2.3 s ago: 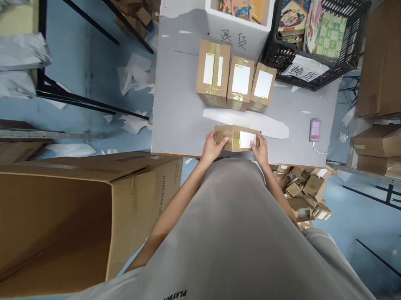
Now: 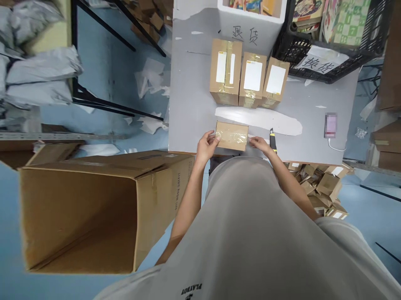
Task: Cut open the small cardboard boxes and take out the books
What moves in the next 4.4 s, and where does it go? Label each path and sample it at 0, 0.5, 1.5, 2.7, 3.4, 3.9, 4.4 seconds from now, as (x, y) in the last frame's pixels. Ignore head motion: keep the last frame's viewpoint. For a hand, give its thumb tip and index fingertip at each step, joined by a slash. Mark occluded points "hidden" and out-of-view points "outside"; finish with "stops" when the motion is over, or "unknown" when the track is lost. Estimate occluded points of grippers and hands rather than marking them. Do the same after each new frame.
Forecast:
small taped cardboard box: (231, 137) (215, 136) (236, 135) (231, 135) stops
large taped box with two white labels: (225, 70) (225, 70) (225, 70) (223, 72) (208, 66) (211, 69) (211, 69)
medium taped box with white label: (252, 78) (252, 78) (252, 78) (250, 78) (236, 70) stops
narrow taped box with white label: (274, 82) (274, 82) (274, 82) (273, 82) (259, 71) stops
left hand: (220, 136)/(214, 131) (191, 138)/(189, 130) (217, 149)/(217, 141) (210, 91)/(206, 87) (201, 80)/(200, 81) (199, 119)/(202, 126) (211, 129)/(209, 127)
right hand: (246, 137)/(249, 141) (233, 138)/(236, 140) (253, 146)/(252, 145) (270, 97)/(277, 97) (258, 88)/(263, 86) (265, 128)/(274, 125) (268, 139)/(272, 135)

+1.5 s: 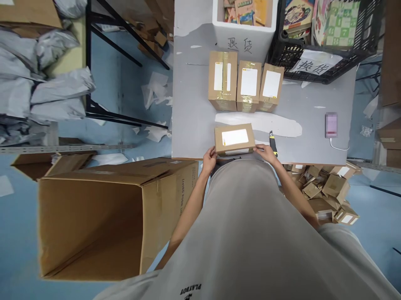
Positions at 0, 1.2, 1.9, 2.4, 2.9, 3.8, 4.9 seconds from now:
small taped cardboard box: (235, 139) (230, 139) (230, 139) (230, 139) (230, 139) (227, 139) (222, 140)
black and yellow utility knife: (273, 144) (273, 144) (273, 144) (273, 144) (270, 140) (212, 141) (207, 143)
large taped box with two white labels: (222, 79) (220, 80) (206, 76) (209, 78) stops
medium taped box with white label: (249, 84) (246, 84) (233, 77) stops
narrow taped box with white label: (271, 86) (268, 86) (254, 76) stops
left hand: (218, 154)/(218, 145) (209, 98)/(205, 95) (200, 89)/(199, 90) (199, 125)/(203, 132) (211, 134)/(209, 133) (220, 146)/(219, 136) (216, 147)/(218, 133)
right hand: (252, 149)/(252, 148) (268, 101)/(275, 99) (255, 93)/(260, 90) (264, 130)/(273, 128) (269, 141)/(272, 137) (223, 141)/(230, 140) (222, 141)/(226, 137)

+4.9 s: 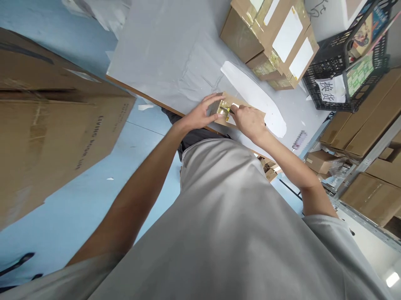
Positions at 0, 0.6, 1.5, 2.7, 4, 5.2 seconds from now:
small taped cardboard box: (238, 114) (242, 120) (246, 123) (250, 124) stops
black and yellow utility knife: (230, 112) (259, 125) (263, 135) (271, 121) (242, 135) hidden
left hand: (224, 117)/(225, 97) (224, 118)/(224, 100) (236, 106)/(231, 97) unknown
right hand: (231, 113)/(232, 109) (259, 127)/(257, 126) (267, 136)/(261, 134) (260, 121)/(261, 123) (242, 141)/(242, 127) unknown

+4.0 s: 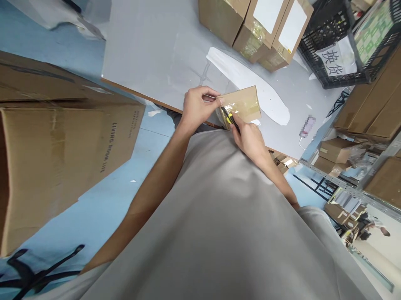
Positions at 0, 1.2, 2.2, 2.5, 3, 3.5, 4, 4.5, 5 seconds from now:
black and yellow utility knife: (231, 119) hidden (264, 115) (265, 117) (260, 117) (258, 120) (258, 128) (277, 124) (266, 121)
left hand: (224, 101)/(219, 97) (225, 99)/(218, 98) (242, 103)/(241, 93) (255, 115)/(254, 112) (256, 114)/(253, 111) (254, 113)/(254, 111) (251, 115)/(253, 111) (251, 131)/(249, 113) (254, 128)/(251, 111)

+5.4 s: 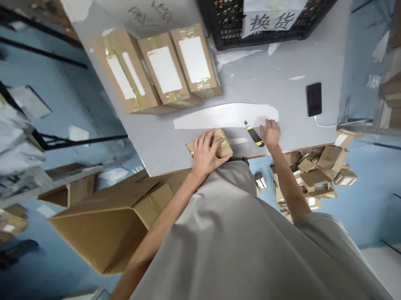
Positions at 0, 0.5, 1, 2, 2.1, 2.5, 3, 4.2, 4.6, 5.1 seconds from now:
small taped cardboard box: (210, 146) (233, 137) (232, 132) (160, 169) (177, 157) (180, 152) (183, 153) (183, 151) (189, 147) (188, 148)
black and yellow utility knife: (254, 135) (254, 135) (254, 135) (209, 144) (210, 144) (195, 147) (170, 159) (179, 153) (216, 141) (226, 134)
left hand: (230, 154)/(223, 141) (249, 150)/(248, 137) (251, 148)/(247, 132) (174, 180)/(150, 158) (174, 179)/(148, 155) (172, 168)/(158, 143) (179, 169)/(165, 141) (178, 168)/(166, 141) (179, 166)/(167, 140) (179, 167)/(163, 142)
right hand: (261, 126)/(264, 121) (297, 104)/(306, 95) (277, 117)/(281, 108) (205, 142)/(209, 141) (204, 142)/(210, 141) (191, 147)/(204, 147) (171, 161)/(184, 154) (183, 151)/(193, 148) (218, 142)/(226, 137) (225, 136)/(229, 137)

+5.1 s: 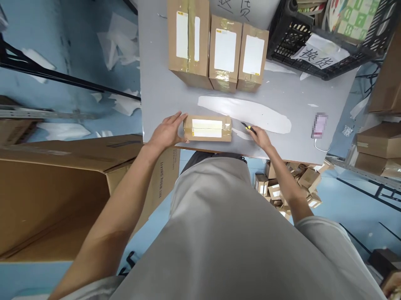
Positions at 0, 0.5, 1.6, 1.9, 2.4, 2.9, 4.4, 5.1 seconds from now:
small taped cardboard box: (208, 128) (197, 127) (211, 129) (213, 129) (215, 131) (215, 129) (219, 126) (220, 125)
black and yellow utility knife: (249, 128) (226, 129) (200, 141) (200, 140) (198, 142) (198, 141) hidden (209, 139)
left hand: (192, 143)/(187, 115) (183, 142)/(175, 116) (199, 124)/(196, 120) (201, 124)/(199, 120) (203, 125)/(201, 122) (201, 124)/(200, 121) (203, 118)/(200, 116) (203, 117)/(203, 115)
right hand: (247, 129)/(247, 132) (224, 121)/(225, 132) (197, 145)/(202, 135) (197, 145)/(203, 134) (197, 149)/(204, 144) (201, 147)/(203, 144) unknown

